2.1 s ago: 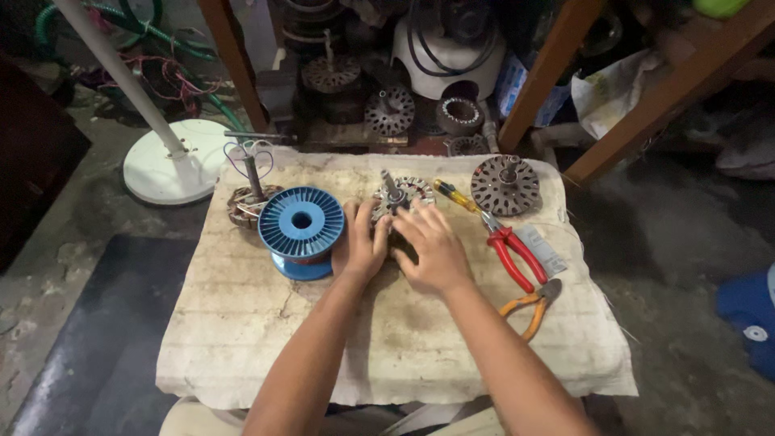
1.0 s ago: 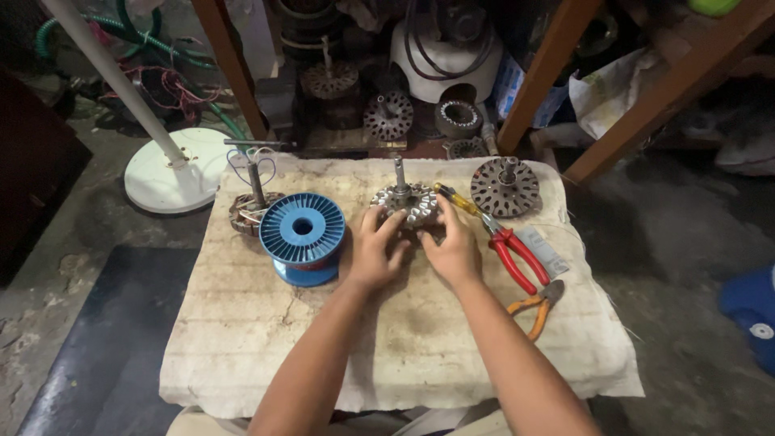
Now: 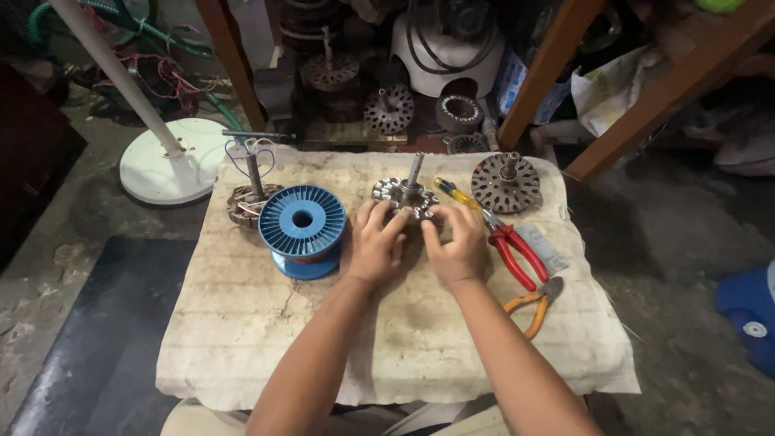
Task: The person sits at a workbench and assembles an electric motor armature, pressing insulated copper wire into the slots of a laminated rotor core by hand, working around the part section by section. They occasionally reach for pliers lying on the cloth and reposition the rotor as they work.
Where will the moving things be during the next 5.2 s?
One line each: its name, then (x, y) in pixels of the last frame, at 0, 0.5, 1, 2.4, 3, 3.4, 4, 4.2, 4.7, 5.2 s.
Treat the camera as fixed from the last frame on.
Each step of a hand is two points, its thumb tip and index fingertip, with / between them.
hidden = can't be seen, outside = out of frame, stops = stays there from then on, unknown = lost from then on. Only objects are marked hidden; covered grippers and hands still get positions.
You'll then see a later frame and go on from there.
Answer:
right hand: (427, 224)/(435, 210) (429, 221)/(433, 216) (425, 231)/(429, 231) (494, 206)/(493, 202) (433, 220)/(440, 192) (434, 212)/(437, 206) (438, 209)/(440, 210) (441, 201)/(452, 200) (484, 218)/(495, 216) (553, 203)/(556, 201)

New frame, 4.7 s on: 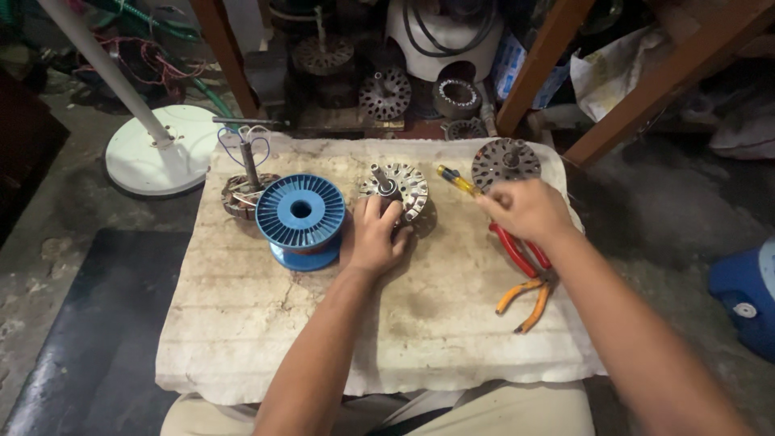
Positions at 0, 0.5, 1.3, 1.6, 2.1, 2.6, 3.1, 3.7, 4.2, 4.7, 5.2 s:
right hand: (482, 205)/(493, 203) (551, 189)/(554, 187) (545, 191)/(550, 154) (572, 196)/(581, 186) (578, 188)/(602, 192) (548, 197)/(552, 195) (548, 168)/(541, 179) (550, 179)/(557, 183) (548, 172)/(555, 181) (580, 168)/(571, 176) (584, 215)/(582, 218)

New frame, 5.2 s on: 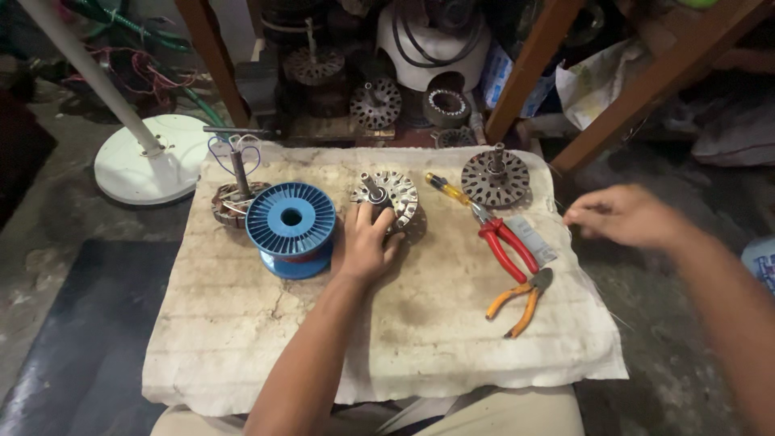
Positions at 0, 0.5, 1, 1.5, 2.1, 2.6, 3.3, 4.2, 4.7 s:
dark bare rotor core with shaft: (495, 179) (495, 179) (495, 179) (495, 180) (623, 157) hidden hidden hidden hidden
right hand: (573, 221)/(571, 224) (526, 197)/(531, 194) (534, 200)/(537, 197) (493, 160)/(502, 148) (665, 134)/(659, 149) (701, 281)/(711, 304) (692, 220)/(698, 220) (416, 223)/(419, 218) (417, 209)/(428, 213)

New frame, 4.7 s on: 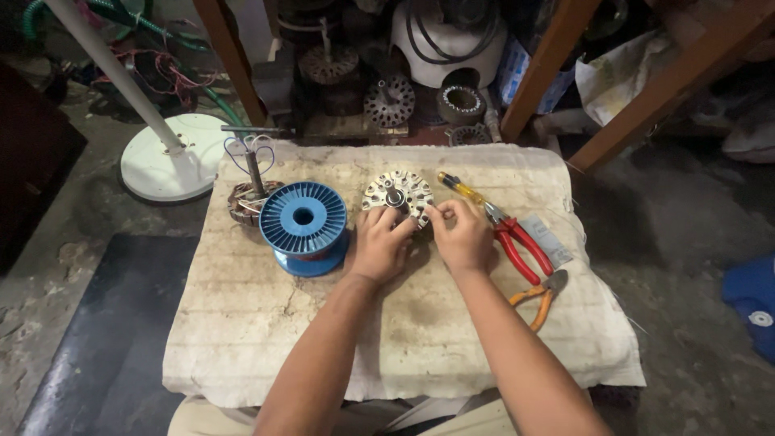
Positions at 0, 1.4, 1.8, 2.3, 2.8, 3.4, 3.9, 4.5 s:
left hand: (409, 242)/(415, 226) (408, 239)/(417, 208) (409, 237)/(410, 201) (410, 233)/(410, 202) (409, 230)/(413, 202) (415, 227)/(418, 199) (414, 239)/(420, 207) (415, 237)/(426, 207)
right hand: (430, 207)/(441, 211) (438, 212)/(439, 207) (436, 222)/(434, 213) (432, 228)/(423, 225) (434, 217)/(428, 217) (432, 211)/(426, 207) (434, 212)/(423, 193) (447, 202)/(450, 197)

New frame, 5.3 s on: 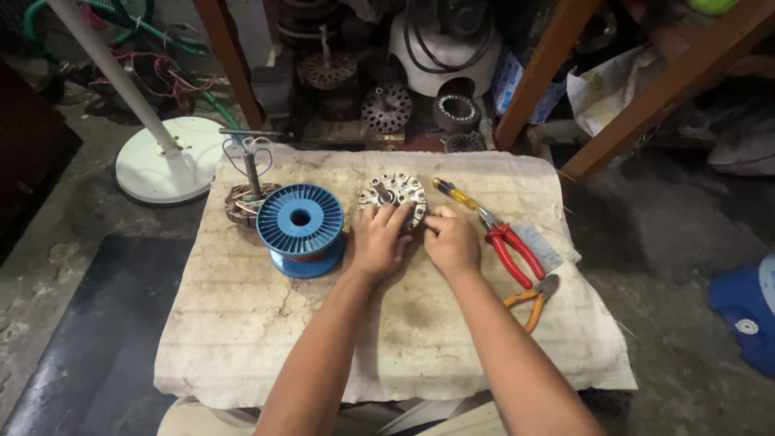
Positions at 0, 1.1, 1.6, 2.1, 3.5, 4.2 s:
red-handled pliers: (506, 243) (506, 243) (506, 243) (490, 239) (491, 230) (491, 230)
small flat grey packet: (536, 247) (536, 247) (536, 247) (536, 241) (516, 219) (516, 219)
right hand: (428, 226)/(427, 217) (484, 234)/(486, 232) (593, 243)/(598, 253) (614, 150)/(622, 154) (692, 54)/(674, 68) (772, 29)/(765, 20)

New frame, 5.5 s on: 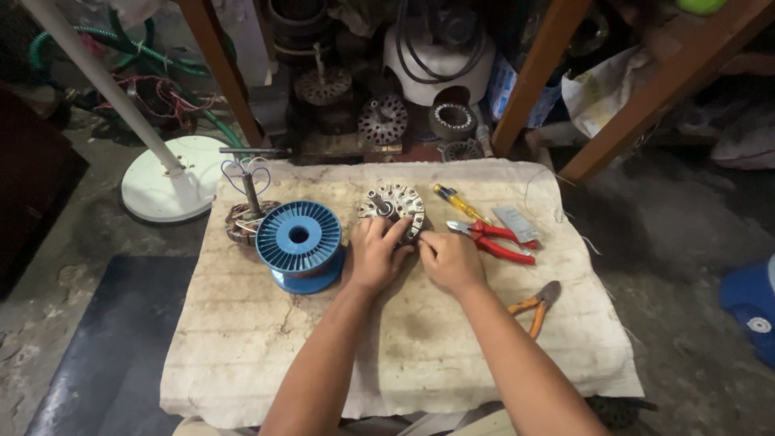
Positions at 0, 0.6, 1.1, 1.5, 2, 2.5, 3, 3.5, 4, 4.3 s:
right hand: (421, 241)/(423, 244) (428, 234)/(426, 229) (427, 233)/(428, 232) (427, 236)/(426, 236) (433, 233)/(427, 236) (427, 229)/(425, 228) (430, 230)/(432, 229) (429, 231)/(434, 227) (434, 226)/(427, 212) (440, 225)/(433, 215)

